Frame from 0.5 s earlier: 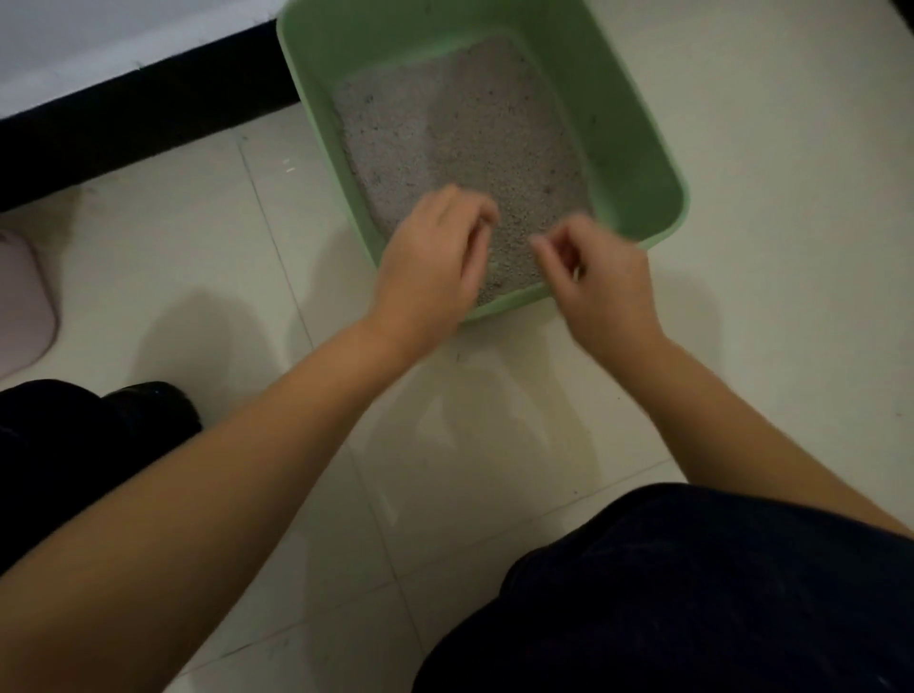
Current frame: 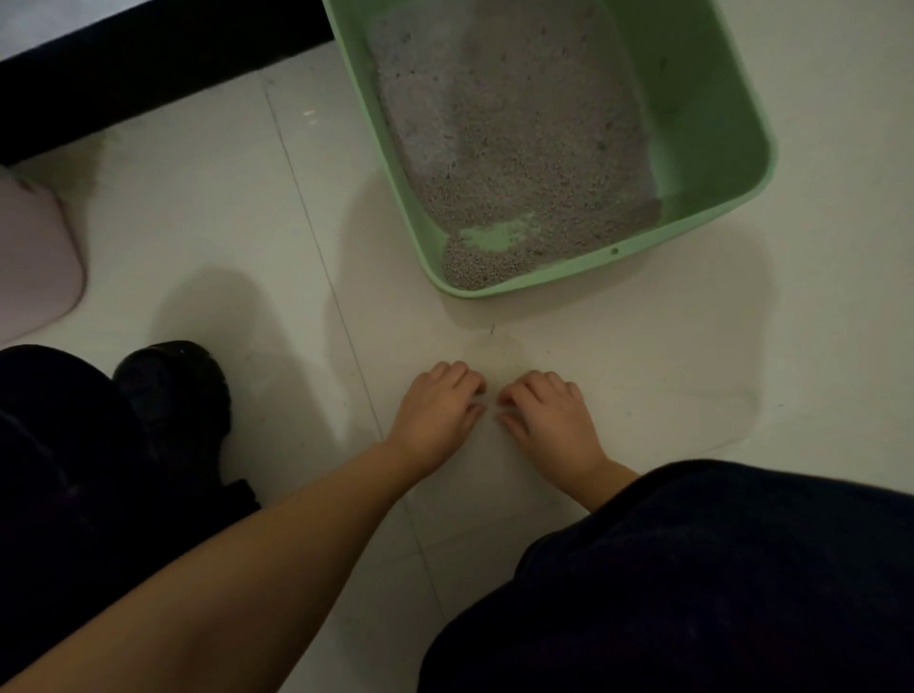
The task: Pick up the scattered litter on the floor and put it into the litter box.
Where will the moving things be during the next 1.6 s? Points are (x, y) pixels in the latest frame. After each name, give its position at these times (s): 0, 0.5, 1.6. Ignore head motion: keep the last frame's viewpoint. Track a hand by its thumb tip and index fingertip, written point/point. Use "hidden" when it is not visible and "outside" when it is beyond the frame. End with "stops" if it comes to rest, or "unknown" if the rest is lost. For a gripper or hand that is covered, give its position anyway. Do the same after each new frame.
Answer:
left hand: (480, 409)/(473, 402) (489, 397)/(477, 404) (477, 151)/(489, 141)
right hand: (504, 417)/(510, 404) (505, 401)/(510, 399) (601, 152)/(601, 168)

